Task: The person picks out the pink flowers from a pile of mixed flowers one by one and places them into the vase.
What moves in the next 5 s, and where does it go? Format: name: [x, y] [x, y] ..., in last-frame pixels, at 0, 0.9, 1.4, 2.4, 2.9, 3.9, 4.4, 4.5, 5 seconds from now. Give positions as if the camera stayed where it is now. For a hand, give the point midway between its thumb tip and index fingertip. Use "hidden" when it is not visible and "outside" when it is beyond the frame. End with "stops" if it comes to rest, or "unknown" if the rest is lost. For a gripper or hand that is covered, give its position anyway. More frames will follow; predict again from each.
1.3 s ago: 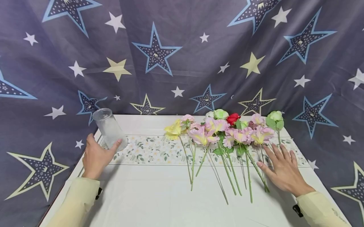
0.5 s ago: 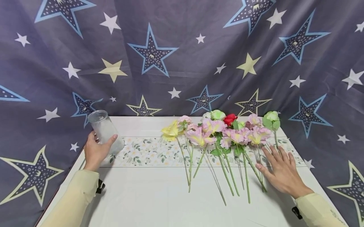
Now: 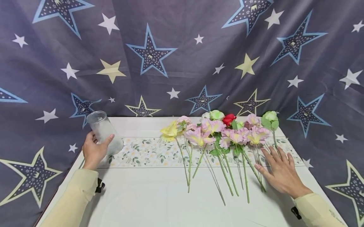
frosted glass vase: [104, 131] [111, 134] [120, 137] [142, 143] stops
left hand: [100, 132] [107, 135] [116, 138] [136, 142] [137, 143] [143, 161] [157, 164] [159, 165] [166, 169]

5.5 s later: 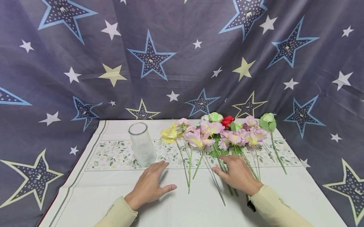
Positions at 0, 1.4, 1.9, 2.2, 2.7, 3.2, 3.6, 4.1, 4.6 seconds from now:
pink and yellow iris flower: [198, 139] [198, 136] [198, 131] [197, 129] [192, 124] [188, 123] [184, 125] [180, 128] [178, 128]
left hand: [168, 173] [168, 175] [168, 174] [169, 174] [171, 173] [176, 168] [182, 161] [185, 156] [185, 159]
right hand: [210, 162] [211, 175] [209, 171] [206, 170] [201, 169] [196, 169] [192, 171] [188, 174] [187, 175]

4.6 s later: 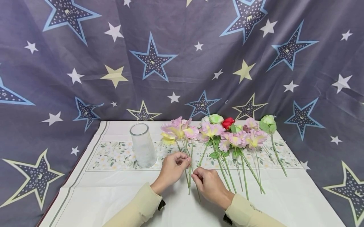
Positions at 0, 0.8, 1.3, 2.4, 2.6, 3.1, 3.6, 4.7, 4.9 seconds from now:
pink and yellow iris flower: [179, 129] [177, 128] [175, 126] [155, 104] [149, 98] [131, 84] [110, 62] [126, 91] [129, 95]
left hand: [185, 159] [181, 157] [178, 155] [160, 135] [156, 130] [144, 118] [130, 102] [132, 120] [132, 124]
right hand: [188, 175] [192, 169] [200, 163] [203, 164] [201, 163] [199, 162] stops

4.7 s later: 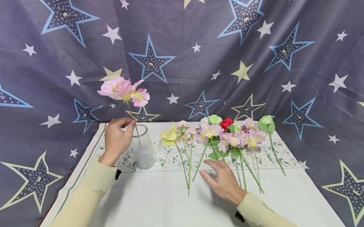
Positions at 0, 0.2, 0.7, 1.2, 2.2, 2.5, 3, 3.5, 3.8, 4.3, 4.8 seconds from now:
pink and yellow iris flower: [125, 92] [128, 96] [130, 103] [137, 110] stops
left hand: [131, 121] [131, 125] [133, 129] [129, 130] [141, 135] [148, 139] [161, 151] [166, 160] [165, 161] [163, 164] [161, 166]

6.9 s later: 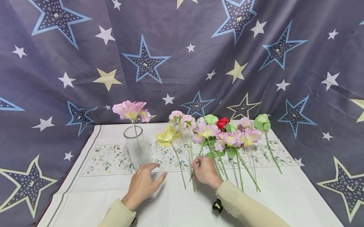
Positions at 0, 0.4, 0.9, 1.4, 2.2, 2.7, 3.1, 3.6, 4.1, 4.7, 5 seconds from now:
pale pink peony sprig: [182, 120] [182, 114] [178, 111] [173, 110] [170, 114] [170, 114] [169, 111] [163, 107] [151, 97] [130, 82] [120, 76]
left hand: [159, 168] [162, 167] [167, 165] [175, 158] [183, 158] [181, 158] [179, 157] [174, 154] [166, 145] [153, 133] [147, 128]
right hand: [188, 164] [188, 163] [186, 164] [183, 167] [181, 170] [180, 170] [188, 162] [191, 161] stops

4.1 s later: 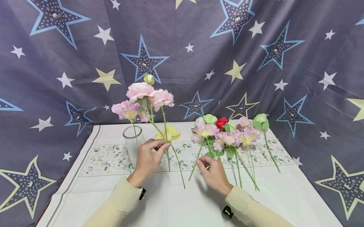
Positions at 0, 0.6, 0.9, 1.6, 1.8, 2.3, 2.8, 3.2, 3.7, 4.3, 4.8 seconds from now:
pale pink peony sprig: [150, 96] [129, 81] [119, 75] [87, 53] [76, 50] [80, 65] [100, 85] [115, 109] stops
left hand: [165, 144] [152, 133] [147, 128] [130, 110] [125, 106] [123, 113] [127, 127] [124, 132] [127, 143] [137, 154] [151, 158]

